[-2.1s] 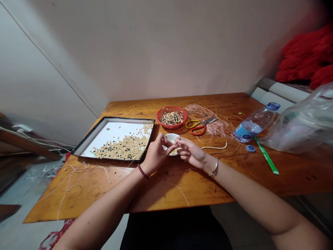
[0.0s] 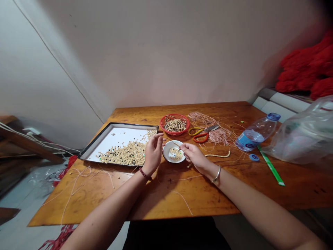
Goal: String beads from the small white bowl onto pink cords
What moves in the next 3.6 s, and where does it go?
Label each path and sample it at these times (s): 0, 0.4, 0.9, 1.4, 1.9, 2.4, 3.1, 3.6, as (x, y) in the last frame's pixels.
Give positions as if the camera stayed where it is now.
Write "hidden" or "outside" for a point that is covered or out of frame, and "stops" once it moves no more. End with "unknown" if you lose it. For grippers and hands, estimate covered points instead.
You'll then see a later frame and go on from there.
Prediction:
pink cord strung with beads: (168, 139) (173, 144) (171, 143) (173, 144) (171, 143) (171, 143) (174, 147) (167, 142)

